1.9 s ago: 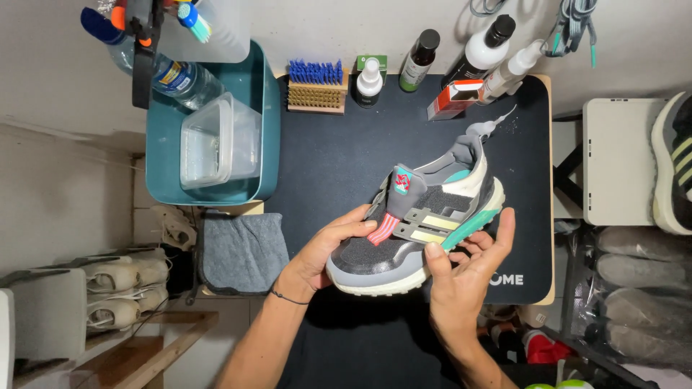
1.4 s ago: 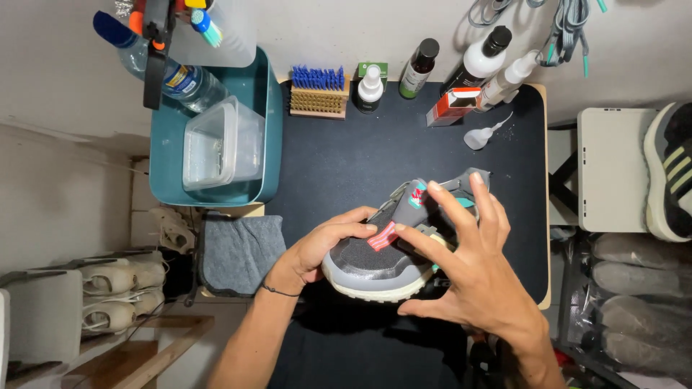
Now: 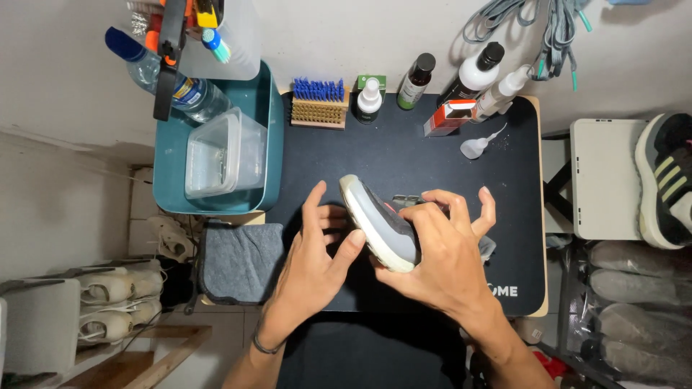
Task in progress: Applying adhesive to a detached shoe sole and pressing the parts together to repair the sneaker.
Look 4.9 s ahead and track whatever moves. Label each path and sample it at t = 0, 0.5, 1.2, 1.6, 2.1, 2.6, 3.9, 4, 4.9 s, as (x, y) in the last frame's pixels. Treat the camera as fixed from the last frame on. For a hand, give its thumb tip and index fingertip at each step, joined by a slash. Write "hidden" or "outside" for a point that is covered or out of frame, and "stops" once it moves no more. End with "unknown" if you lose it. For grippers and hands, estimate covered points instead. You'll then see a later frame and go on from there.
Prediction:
gray sneaker with teal and white sole: (398, 232) (397, 234) (394, 251) (398, 253) (400, 254) (402, 253) stops
small white glue bottle with thin nozzle: (474, 147) (474, 147) (474, 147) (474, 147) (474, 147) (474, 147) (478, 183) (480, 189) (475, 193)
left hand: (362, 233)/(324, 183) (381, 244)/(330, 172) (350, 226)/(374, 221) (363, 226)/(374, 238) (362, 225)/(370, 237) (358, 225)/(368, 239) (353, 231)/(373, 227) (344, 220)/(365, 234) (359, 216)/(368, 232)
right hand: (378, 259)/(405, 222) (373, 284)/(392, 205) (386, 295)/(392, 234) (383, 294)/(395, 235) (399, 289)/(406, 225) (406, 284)/(415, 219) (470, 194)/(473, 179) (475, 203)/(476, 186) (478, 199)/(479, 188)

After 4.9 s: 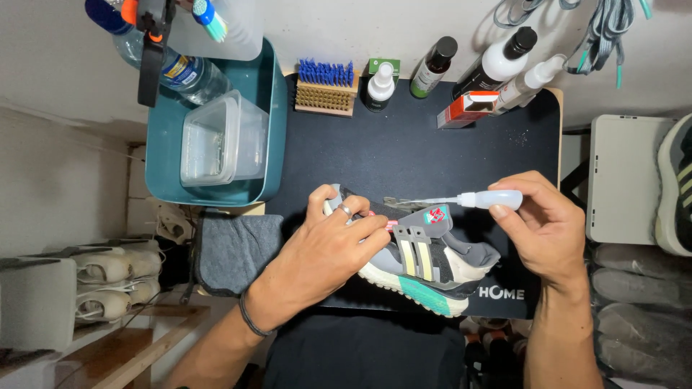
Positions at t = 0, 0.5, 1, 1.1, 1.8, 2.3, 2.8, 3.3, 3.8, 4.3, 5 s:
small white glue bottle with thin nozzle: (493, 199) (488, 200) (485, 198) (484, 198) (483, 197) (483, 197) (483, 197) (482, 198) (477, 199) (476, 198) (486, 199)
right hand: (495, 204)/(496, 192) (488, 204)/(487, 195) (486, 203)/(486, 192) (486, 203)/(486, 192) (484, 202)/(484, 191) (485, 201)/(485, 192) (484, 202)/(485, 193) (483, 202)/(483, 193) (478, 202)/(481, 193) (480, 203)/(480, 194) (486, 202)/(486, 193)

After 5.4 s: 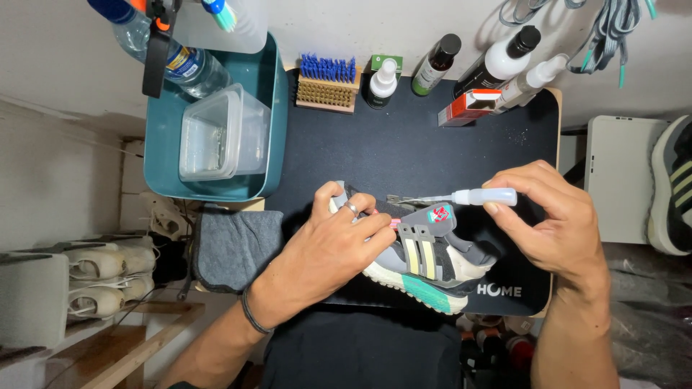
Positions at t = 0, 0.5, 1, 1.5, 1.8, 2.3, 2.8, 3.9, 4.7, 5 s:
small white glue bottle with thin nozzle: (489, 196) (493, 196) (490, 196) (494, 197) (488, 197) (482, 196) (481, 197) (502, 188) (501, 143) (500, 143)
left hand: (369, 217)/(378, 234) (369, 217)/(376, 236) (372, 219)/(379, 233) (369, 218)/(378, 235) (371, 218)/(378, 235) (369, 219)/(378, 236) (367, 218)/(376, 237) (345, 228)/(377, 237) (363, 221)/(382, 236) (368, 217)/(383, 234)
right hand: (486, 200)/(489, 191) (493, 200)/(494, 191) (490, 199)/(490, 190) (493, 200)/(493, 191) (487, 201)/(489, 192) (482, 200)/(482, 193) (479, 200)/(482, 193) (492, 201)/(511, 180) (487, 157)/(518, 135) (505, 174)/(507, 172)

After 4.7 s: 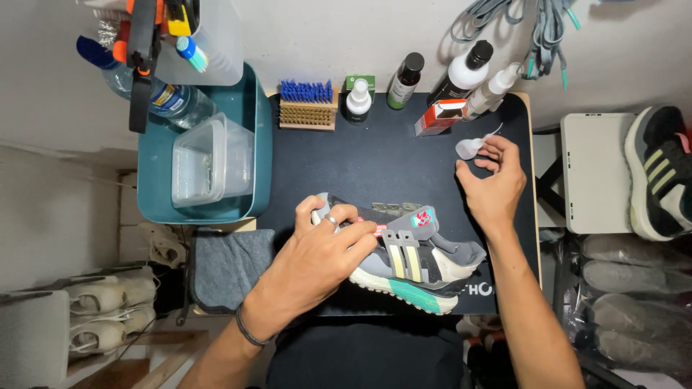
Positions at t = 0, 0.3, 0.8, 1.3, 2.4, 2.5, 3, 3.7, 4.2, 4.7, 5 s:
gray sneaker with teal and white sole: (400, 258) (397, 256) (400, 260) (400, 261) (400, 258) (398, 258) (396, 249) (373, 233) stops
left hand: (345, 230)/(364, 242) (349, 226)/(364, 240) (352, 230)/(361, 245) (349, 230)/(367, 241) (331, 245)/(374, 224) (328, 248)/(373, 223) (321, 245)/(374, 202) (345, 213)/(344, 185) (355, 235)/(352, 193) (365, 245)/(353, 199) (369, 238)/(353, 196)
right hand: (462, 161)/(487, 138) (478, 176)/(480, 173) (432, 223)/(400, 211) (427, 239)/(396, 228) (419, 239)/(398, 229) (418, 243)/(396, 226) (422, 242)/(403, 225) (399, 248)/(384, 223) (403, 253)/(401, 210) (384, 256)/(384, 224) (388, 244)/(385, 217)

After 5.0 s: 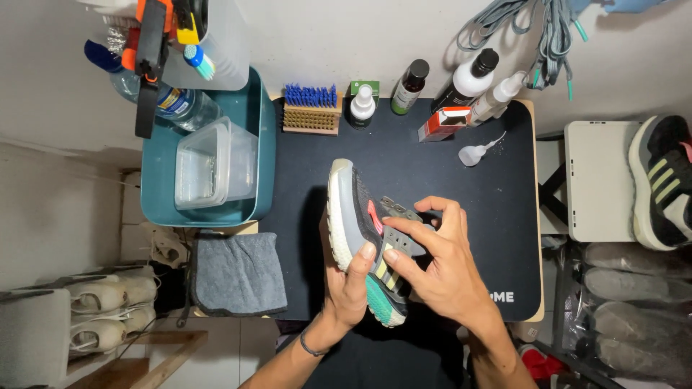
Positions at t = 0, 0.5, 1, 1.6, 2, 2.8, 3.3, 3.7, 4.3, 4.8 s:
gray sneaker with teal and white sole: (374, 244) (370, 246) (372, 247) (367, 232) (373, 236) (381, 226) (374, 230) stops
left hand: (369, 245)/(354, 202) (366, 247)/(342, 200) (367, 248)/(352, 203) (331, 198)/(361, 190) (352, 201)/(370, 197) (392, 265)/(377, 210) (380, 251)/(371, 218) (384, 247)/(382, 222) stops
right hand: (388, 251)/(386, 223) (383, 250)/(381, 225) (386, 254)/(384, 226) (458, 216)/(439, 209) (412, 222)/(393, 194) (416, 215)/(414, 191) (411, 232)/(405, 224) (413, 224)/(409, 219) (407, 221)/(410, 213) (403, 224)/(411, 209)

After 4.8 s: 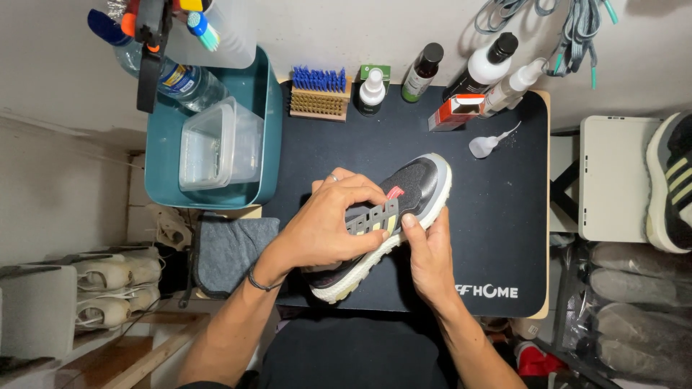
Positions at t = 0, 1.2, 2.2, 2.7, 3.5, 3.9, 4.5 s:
left hand: (385, 239)/(392, 213) (384, 209)/(383, 214) (382, 202)/(385, 202) (381, 204)/(385, 202) (366, 190)/(377, 184) (320, 208)/(309, 205) (340, 239)/(336, 180)
right hand: (409, 214)/(417, 199) (406, 217)/(415, 206) (405, 217)/(414, 203) (406, 217)/(414, 202) (404, 209)/(409, 185) stops

